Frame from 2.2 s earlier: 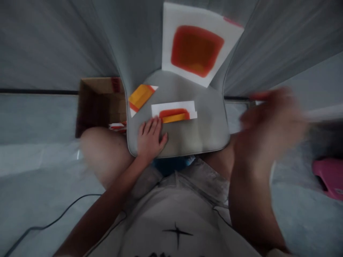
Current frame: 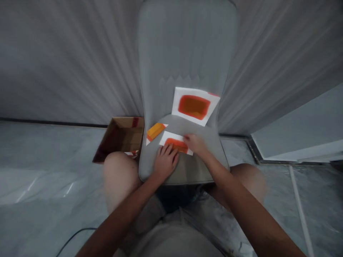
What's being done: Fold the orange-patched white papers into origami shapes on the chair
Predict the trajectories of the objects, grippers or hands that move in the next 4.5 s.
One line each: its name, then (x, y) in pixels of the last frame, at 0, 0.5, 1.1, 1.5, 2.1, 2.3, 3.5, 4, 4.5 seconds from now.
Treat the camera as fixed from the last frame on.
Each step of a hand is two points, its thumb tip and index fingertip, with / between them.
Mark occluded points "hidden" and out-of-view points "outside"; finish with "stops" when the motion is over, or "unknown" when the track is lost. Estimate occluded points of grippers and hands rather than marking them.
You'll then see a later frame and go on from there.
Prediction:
small creased white paper with orange patch: (177, 143) (178, 148) (181, 148) (182, 149) (182, 149) (181, 149) (175, 148) stops
left hand: (176, 155)/(178, 148) (181, 158)/(178, 150) (177, 153)/(177, 151) (170, 149)/(173, 146) (178, 156)/(182, 150) (178, 156)/(182, 150) (170, 149)/(174, 145) (177, 163)/(180, 153) (176, 164)/(179, 152)
right hand: (185, 138)/(183, 138) (188, 150)/(185, 147) (196, 140)/(182, 156) (179, 154)/(178, 151) (193, 150)/(197, 144) (193, 145)/(193, 141) unknown

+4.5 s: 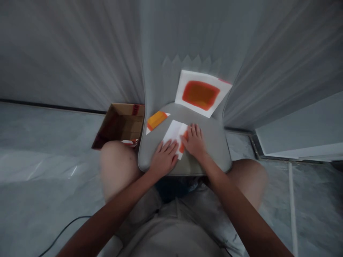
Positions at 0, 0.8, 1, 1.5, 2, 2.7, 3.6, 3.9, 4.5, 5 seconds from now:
small creased white paper with orange patch: (176, 138) (177, 138) (177, 138) (177, 138) (177, 138) (182, 150) (183, 151) stops
left hand: (177, 155)/(181, 143) (181, 158)/(182, 143) (181, 157)/(181, 143) (176, 153)/(180, 143) (177, 154)/(181, 143) (186, 163)/(189, 154) (183, 141)/(183, 138) (184, 142)/(182, 136) (184, 142)/(183, 132) (183, 142)/(183, 132)
right hand: (181, 135)/(188, 125) (192, 123)/(199, 117) (193, 123)/(200, 117) (182, 145)/(191, 129) (180, 157)/(189, 138) (190, 138)/(190, 137) (190, 136)/(189, 131) (190, 136)/(186, 133) (189, 140)/(184, 136) (185, 141)/(182, 138)

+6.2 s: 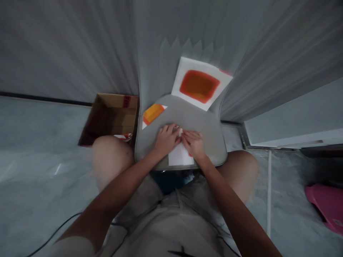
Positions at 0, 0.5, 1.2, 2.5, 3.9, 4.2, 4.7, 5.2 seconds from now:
small creased white paper with orange patch: (181, 148) (181, 148) (180, 147) (182, 148) (184, 135) (183, 143) (186, 142) (184, 144)
left hand: (180, 137)/(180, 127) (180, 137)/(180, 126) (181, 137)/(181, 127) (178, 132)/(179, 123) (174, 139)/(171, 139) (172, 150)/(166, 147) (177, 154)/(170, 148) (185, 161)/(180, 158)
right hand: (182, 137)/(179, 135) (182, 137)/(179, 135) (185, 139)/(181, 135) (183, 132)/(185, 134) (190, 153)/(186, 143) (185, 164)/(181, 155) (182, 156)/(182, 155) (182, 156)/(182, 154)

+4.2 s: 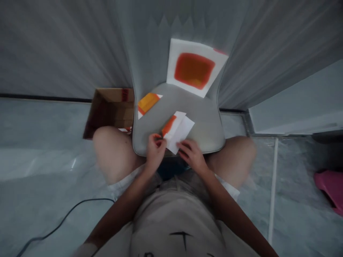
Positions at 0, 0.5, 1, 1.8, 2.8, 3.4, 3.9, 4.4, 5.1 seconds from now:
left hand: (167, 138)/(161, 136) (172, 141)/(165, 137) (178, 147)/(175, 145) (182, 147)/(178, 148) (179, 148)/(176, 152) (179, 148)/(178, 154) (181, 150)/(179, 155) stops
right hand: (181, 151)/(176, 143) (177, 143)/(177, 143) (178, 144)/(178, 142) (184, 144)/(186, 151) (183, 144)/(185, 152) stops

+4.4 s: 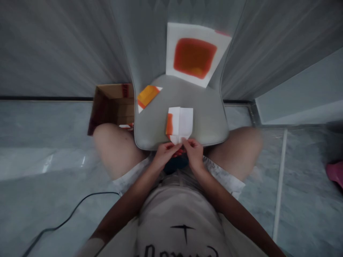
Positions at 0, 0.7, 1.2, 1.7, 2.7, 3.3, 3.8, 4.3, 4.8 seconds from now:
right hand: (183, 137)/(183, 143) (183, 136)/(184, 143) (186, 135)/(190, 146) (191, 133)/(189, 145) (184, 139)/(186, 148) stops

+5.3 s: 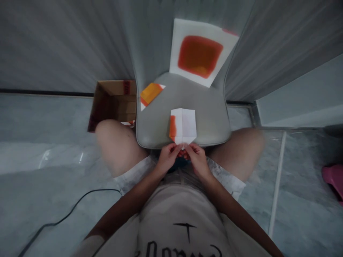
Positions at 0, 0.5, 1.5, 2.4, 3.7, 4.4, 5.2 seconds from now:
small creased white paper with orange patch: (183, 127) (183, 127) (186, 129) (182, 131) (179, 132) (182, 123) (179, 119)
left hand: (184, 144)/(182, 151) (184, 147)/(184, 152) (180, 145)/(180, 148) (180, 145)/(178, 149) (172, 144)/(173, 148) (171, 133)/(166, 125) (170, 121)/(163, 119)
right hand: (184, 143)/(185, 149) (185, 144)/(185, 150) (186, 143)/(187, 151) (183, 144)/(186, 151) (179, 146)/(183, 154) (183, 133)/(185, 139) (185, 135)/(183, 130)

